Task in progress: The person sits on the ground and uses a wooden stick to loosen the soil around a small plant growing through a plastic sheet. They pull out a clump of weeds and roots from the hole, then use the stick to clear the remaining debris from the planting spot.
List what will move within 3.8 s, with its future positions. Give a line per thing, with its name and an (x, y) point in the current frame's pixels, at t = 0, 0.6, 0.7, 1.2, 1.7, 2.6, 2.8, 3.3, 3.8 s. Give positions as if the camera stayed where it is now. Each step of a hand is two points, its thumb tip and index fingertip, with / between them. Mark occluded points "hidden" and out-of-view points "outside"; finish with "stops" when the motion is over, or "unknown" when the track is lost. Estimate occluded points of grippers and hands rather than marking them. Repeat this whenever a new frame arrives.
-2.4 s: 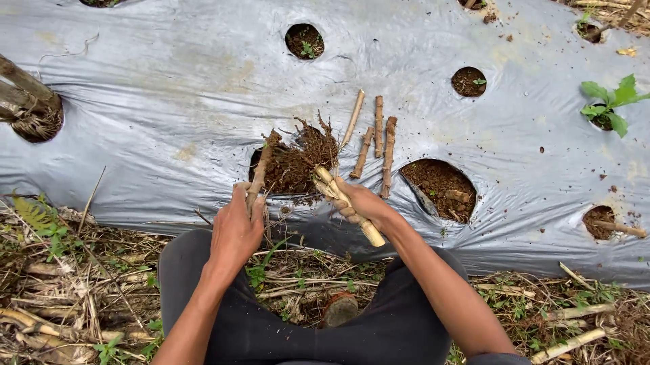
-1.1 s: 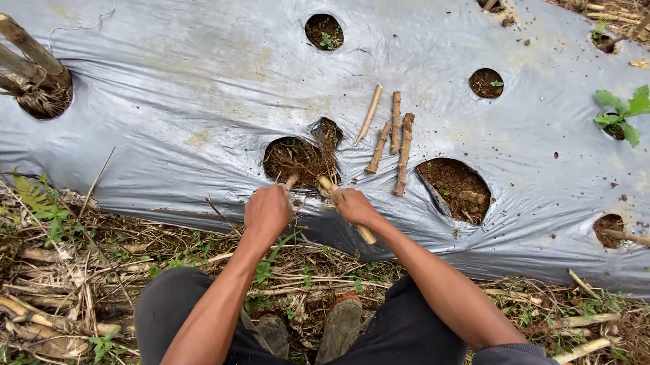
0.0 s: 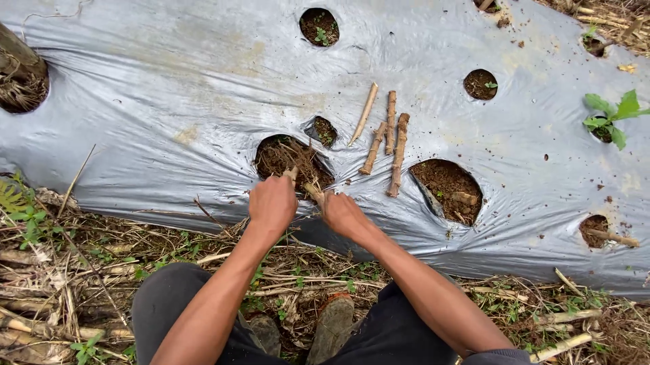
knobby wooden stick: (288, 179) (285, 182) (268, 186) (234, 156) (287, 190) (283, 186) (277, 195) (298, 201) (282, 192)
stalk stump with root clump: (308, 185) (309, 183) (307, 177) (317, 161) (317, 176) (313, 178) (312, 179) (316, 178) (311, 183)
left hand: (289, 195)/(286, 193) (282, 198)/(279, 205) (264, 202)/(259, 212) (226, 170)/(222, 165) (278, 212)/(279, 216) (283, 200)/(278, 207) (271, 216)/(267, 224) (294, 224)/(291, 219) (284, 209)/(281, 209)
right hand: (318, 200)/(327, 215) (318, 194)/(326, 205) (320, 196)/(330, 202) (333, 182)/(343, 177) (335, 201)/(336, 196) (331, 207)/(328, 198) (330, 205)/(327, 195) (329, 204)/(329, 192) (324, 211)/(323, 202)

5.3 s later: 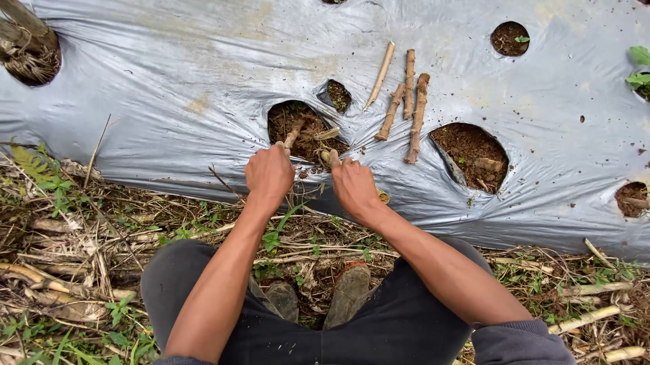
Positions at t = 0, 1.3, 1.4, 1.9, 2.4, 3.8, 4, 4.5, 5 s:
knobby wooden stick: (286, 145) (287, 159) (281, 157) (284, 128) (309, 164) (300, 154) (242, 115) (284, 114) (303, 140)
stalk stump with root clump: (326, 152) (327, 147) (328, 143) (332, 142) (331, 140) (330, 139) (324, 129) (331, 131) (328, 132)
left hand: (287, 159)/(282, 168) (283, 182)/(283, 186) (279, 177)/(276, 182) (278, 157)/(279, 155) (306, 191)/(303, 191) (293, 175)/(303, 179) (254, 153)/(263, 147) (283, 160)/(280, 139) (304, 167)/(306, 168)
right hand: (341, 173)/(333, 158) (342, 174)/(346, 178) (341, 168)/(342, 162) (351, 145)/(337, 164) (339, 151)/(337, 165) (337, 155)/(342, 154) (333, 153)/(338, 151) (336, 160)/(350, 156) (340, 166)/(346, 156)

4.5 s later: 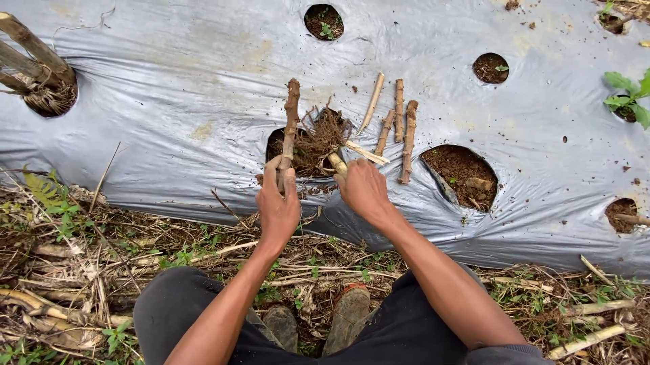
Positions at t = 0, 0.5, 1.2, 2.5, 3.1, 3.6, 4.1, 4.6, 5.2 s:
knobby wooden stick: (288, 137) (305, 160) (314, 182) (301, 182) (272, 140) (306, 186) (264, 148) (311, 187) (281, 169)
stalk stump with root clump: (332, 152) (329, 154) (330, 157) (326, 165) (330, 160) (330, 162) (329, 150) (333, 149) (407, 108)
left hand: (286, 180)/(284, 160) (307, 186)/(308, 188) (316, 212)/(317, 207) (297, 190)/(294, 187) (272, 174)/(269, 167) (304, 199)/(309, 203) (279, 178)/(283, 173) (321, 210)/(324, 213) (284, 181)/(273, 184)
right hand: (336, 180)/(350, 176) (341, 185)/(346, 175) (340, 186)/(347, 184) (342, 197)/(347, 198) (345, 186)/(351, 188) (349, 186)/(353, 189) (343, 176)/(347, 177) (346, 169)/(348, 165) (423, 131)/(417, 137)

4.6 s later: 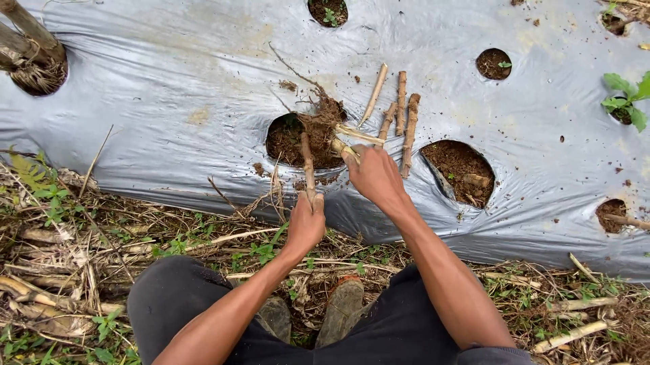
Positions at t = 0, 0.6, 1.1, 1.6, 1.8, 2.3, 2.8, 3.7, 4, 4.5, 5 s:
knobby wooden stick: (310, 177) (279, 158) (268, 148) (253, 141) (256, 130) (255, 153) (259, 147) (274, 143) (268, 149) (272, 137) (257, 131)
stalk stump with root clump: (333, 139) (412, 100) (398, 88) (367, 82) (367, 92) (398, 106) (405, 105) (376, 110) (383, 108) (375, 113) (388, 113)
left hand: (319, 201)/(322, 204) (282, 171)/(270, 173) (280, 150)/(265, 149) (266, 142)/(261, 148) (267, 137)/(261, 143) (269, 149)/(262, 164) (269, 135)/(262, 150) (295, 139)/(287, 152) (296, 158)/(275, 163) (290, 135)/(284, 148) (271, 119)/(271, 137)
right hand: (346, 160)/(347, 156) (427, 123)/(420, 130) (421, 116)/(406, 118) (392, 113)/(373, 112) (394, 126)/(380, 120) (423, 147)/(413, 131) (419, 136)/(419, 123) (388, 140)/(394, 129) (396, 144)/(405, 130) (389, 144)/(397, 131) (402, 147)/(408, 132)

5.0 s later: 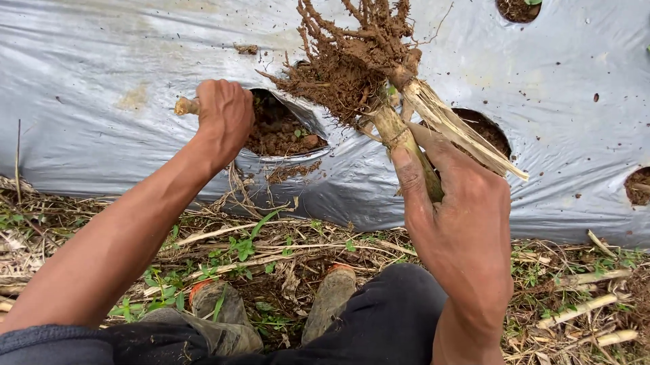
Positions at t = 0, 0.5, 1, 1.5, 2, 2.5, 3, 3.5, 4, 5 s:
knobby wooden stick: (221, 108) (232, 125) (220, 120) (218, 126) (200, 129) (193, 105) (193, 108) (209, 126) (195, 124) (215, 124)
stalk stump with root clump: (378, 98) (378, 106) (498, 220) hidden hidden hidden hidden hidden hidden hidden
long brown stem cutting: (415, 93) (415, 93) (415, 93) (415, 93) (409, 106) (336, 90) (312, 119) (308, 122) (303, 120) (309, 117)
left hand: (238, 92)/(240, 116) (265, 131)/(238, 140) (250, 121)/(232, 117) (245, 126)/(220, 135) (230, 124)/(206, 136) (216, 102)/(192, 116) (217, 103)/(192, 117) (220, 116)/(206, 128) (214, 110)/(198, 115) (235, 107)/(223, 112)
right hand: (398, 154)/(408, 126) (400, 162)/(407, 135) (491, 268)/(492, 258) (456, 177)/(461, 170) (407, 105)/(419, 106) (333, 94)/(333, 92) (302, 117)/(307, 124) (295, 117)/(304, 123) (288, 120)/(297, 131) (297, 116)/(309, 120)

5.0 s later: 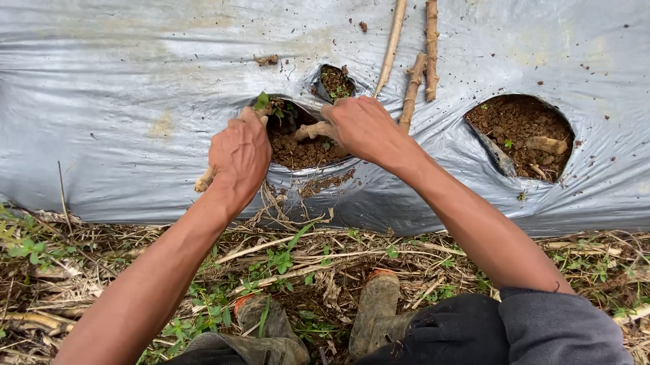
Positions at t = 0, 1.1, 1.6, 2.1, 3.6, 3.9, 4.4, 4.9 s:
knobby wooden stick: (239, 144) (239, 155) (222, 184) (244, 177) (251, 127) (253, 130) (249, 139) (239, 124)
left hand: (258, 125)/(246, 130) (256, 148)/(252, 155) (260, 180)/(238, 184) (274, 185)/(259, 191) (265, 116)/(256, 123) (267, 135)/(260, 141) (252, 145)/(245, 149) (248, 122)/(243, 125)
right hand: (323, 127)/(335, 129) (317, 131)/(335, 126) (337, 132)/(345, 129) (339, 124)/(341, 138) (325, 126)/(326, 141) (330, 124)/(331, 139) (330, 121)/(330, 139) (325, 118)/(330, 139)

